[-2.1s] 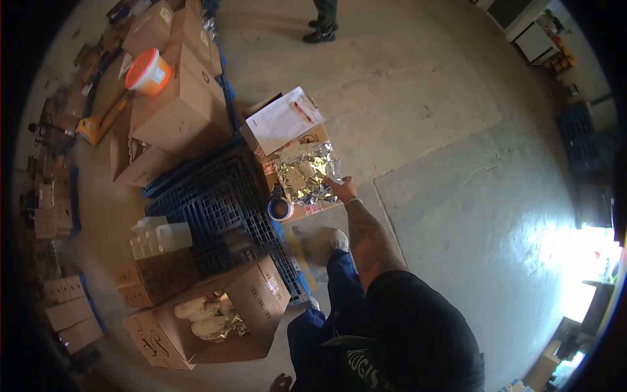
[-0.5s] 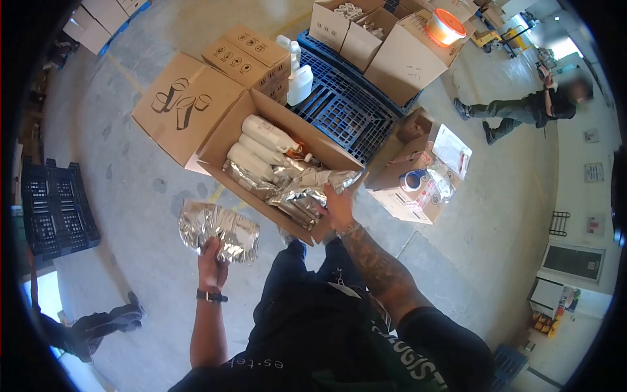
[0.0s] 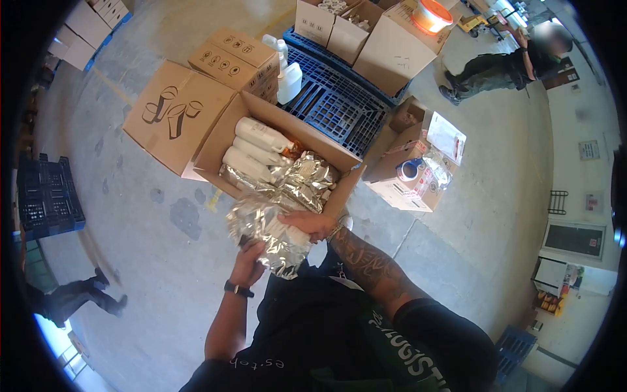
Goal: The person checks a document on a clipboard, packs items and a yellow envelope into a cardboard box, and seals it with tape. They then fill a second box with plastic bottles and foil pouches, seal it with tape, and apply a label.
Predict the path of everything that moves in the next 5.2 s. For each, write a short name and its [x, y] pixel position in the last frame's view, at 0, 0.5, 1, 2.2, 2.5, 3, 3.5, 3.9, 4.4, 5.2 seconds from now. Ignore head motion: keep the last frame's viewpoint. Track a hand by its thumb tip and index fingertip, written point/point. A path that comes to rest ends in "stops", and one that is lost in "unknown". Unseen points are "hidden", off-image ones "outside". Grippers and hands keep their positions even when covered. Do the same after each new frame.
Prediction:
silver foil pouch: [268, 231] [309, 181] stops
silver foil pouch: [437, 171] [437, 171] [437, 171] [317, 184] [281, 197] [272, 194] stops
silver foil pouch: [243, 179] [243, 179] [243, 179] [243, 179] [243, 179] [243, 179] [243, 179] [243, 179] [242, 184] [301, 201]
left hand: [260, 244]/[264, 238] [242, 249]/[237, 244] [317, 227]/[307, 221] [282, 258]/[278, 254] [267, 281]/[265, 279] [275, 281]/[273, 280] [269, 277]/[268, 276] [276, 271]/[274, 269] [278, 271]/[276, 269] [278, 263]/[275, 261]
right hand: [279, 214]/[280, 227] [324, 176]/[332, 166] [426, 184]/[436, 178] [325, 195]/[322, 180] [293, 211]/[296, 195] [259, 149]/[258, 125] [266, 148]/[254, 133] [262, 156]/[255, 138] [259, 193]/[261, 190] [305, 195]/[308, 193]

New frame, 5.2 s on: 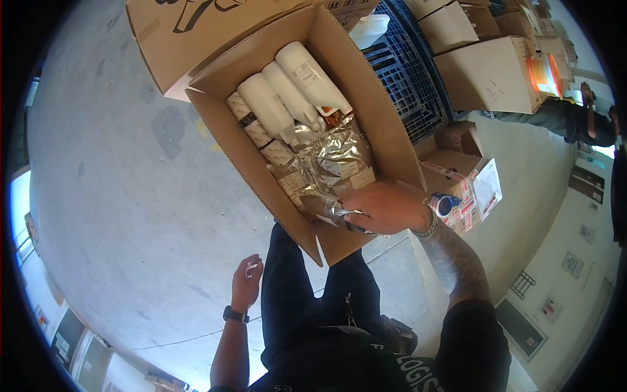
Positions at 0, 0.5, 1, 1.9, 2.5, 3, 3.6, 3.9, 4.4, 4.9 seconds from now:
silver foil pouch: [331, 208] [327, 186] [303, 182] [303, 182] [303, 182] [303, 182] [319, 181] [315, 171] [252, 108] [260, 117]
white plastic bottle: [312, 78] [312, 78] [312, 78] [303, 73] [279, 90] [278, 98] [351, 126] [365, 176] [382, 179] [396, 207]
left hand: [260, 265]/[257, 256] [264, 262]/[261, 254] [257, 236]/[252, 223] [276, 193]/[263, 175] [276, 180]/[234, 154] [278, 167]/[250, 143] [319, 162]/[302, 135] [310, 149]/[295, 126] [298, 124]/[262, 115] [355, 149]/[341, 142]
right hand: [349, 217]/[353, 212] [337, 173]/[334, 171] [265, 131]/[282, 102] [301, 93]/[322, 61] [274, 111]/[298, 85] [270, 111]/[294, 104] [349, 130]/[364, 125] [374, 178]/[370, 175] [393, 182]/[385, 177] [407, 216]/[401, 205]

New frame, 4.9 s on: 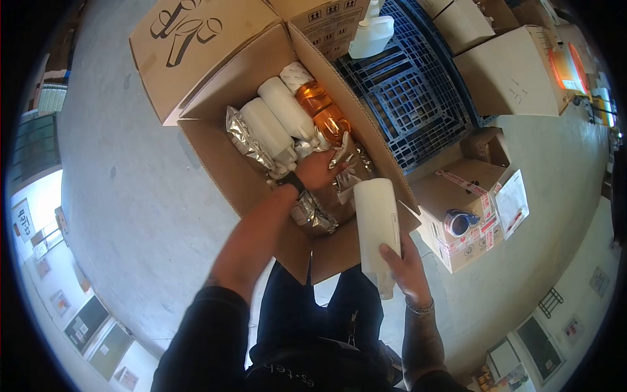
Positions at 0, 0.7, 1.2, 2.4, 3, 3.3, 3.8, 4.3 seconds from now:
silver foil pouch: [343, 165] [302, 103] stops
silver foil pouch: [313, 212] [313, 212] [313, 212] [317, 216] [303, 215] [301, 211] [290, 209] [295, 213]
white plastic bottle: [378, 232] [346, 201] [329, 170] [328, 166] [314, 180] [312, 177] [336, 170] [315, 179]
left hand: [346, 166]/[335, 159] [300, 113]/[294, 90] [301, 134]/[287, 112] [306, 205]/[292, 201] [286, 208]/[271, 203] [283, 213]/[270, 208] [277, 221]/[268, 217] [277, 215]/[265, 213]
right hand: [383, 245]/[385, 231] [346, 214]/[360, 199] [329, 197]/[349, 171] [329, 193]/[345, 156] [313, 197]/[328, 167] [323, 199]/[326, 167] [330, 202]/[324, 191] [313, 201]/[332, 175]

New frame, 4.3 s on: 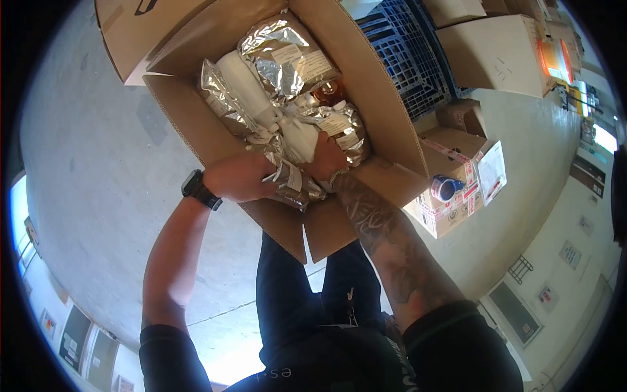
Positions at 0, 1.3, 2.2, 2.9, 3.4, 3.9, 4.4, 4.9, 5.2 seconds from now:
cardboard box with handling symbols: [286, 113] [286, 113] [286, 113] [286, 112] [277, 119] [281, 107] [287, 112] [323, 130] [333, 134]
silver foil pouch: [342, 129] [335, 115] [362, 114] [362, 114] hidden hidden hidden hidden hidden
silver foil pouch: [286, 56] [286, 56] [289, 57] [300, 78] [300, 78] hidden hidden hidden hidden
left hand: [274, 185]/[257, 183] [327, 115]/[317, 89] [298, 61]/[275, 32] [290, 81]/[258, 73] [279, 85]/[263, 78] [235, 106]/[202, 92] [263, 65]/[219, 38] [319, 87]/[298, 45] [323, 77]/[306, 43]
right hand: [302, 167]/[322, 137] [352, 151]/[364, 134] [354, 234]/[362, 203] [306, 143]/[304, 118] [308, 69]/[301, 48] [281, 72]/[273, 54] [255, 19]/[258, 13] [336, 52]/[341, 44] [338, 63]/[336, 43]

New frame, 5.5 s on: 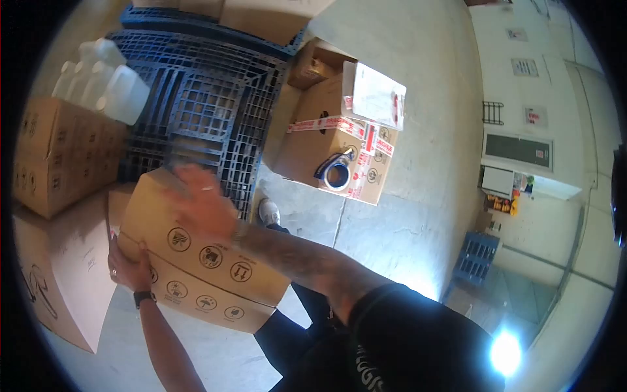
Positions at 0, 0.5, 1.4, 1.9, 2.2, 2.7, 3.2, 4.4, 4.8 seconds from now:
cardboard box with handling symbols: [201, 257] [200, 256] [175, 278] [176, 283] [184, 287] [200, 276] [222, 273] [179, 282] [173, 282]
blue tape dispenser with fragile tape: [335, 172] [331, 174] [92, 210] [107, 196] [126, 263] [243, 303] [297, 307] [88, 231] [115, 199]
left hand: [142, 244]/[114, 235] [147, 247]/[120, 237] [141, 252]/[114, 246] [139, 254]/[112, 245] [140, 258]/[111, 247] [151, 260]/[125, 254] [205, 249]/[178, 241] [116, 266]/[109, 264] [116, 266]/[110, 263]
right hand: [180, 217]/[165, 192] [327, 168]/[324, 161] [96, 221]/[78, 221] [102, 208]/[105, 208] [112, 255]/[114, 245] [229, 293]/[231, 295] [288, 300]/[286, 300] [91, 241]/[84, 242] [115, 211]/[116, 204]

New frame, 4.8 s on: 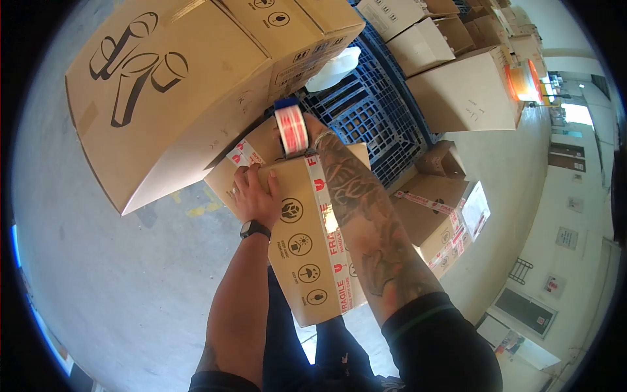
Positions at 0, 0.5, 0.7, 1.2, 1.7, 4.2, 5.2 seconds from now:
cardboard box with handling symbols: [325, 233] [318, 232] [306, 232] [326, 248] [317, 235] [300, 216] [300, 216]
blue tape dispenser with fragile tape: [291, 127] [333, 277] [348, 335] [337, 322] [350, 323] [133, 130] [133, 130]
left hand: [271, 174]/[257, 165] [273, 174]/[258, 163] [264, 168]/[250, 158] [340, 230]/[344, 204] [296, 184]/[283, 156] [196, 322]/[190, 310] [295, 366]/[287, 360]
right hand: [279, 135]/[280, 130] [333, 267]/[333, 264] [346, 325]/[346, 322] [339, 312]/[336, 309] [340, 323]/[340, 320] outside/[403, 391] [420, 383]/[418, 378]

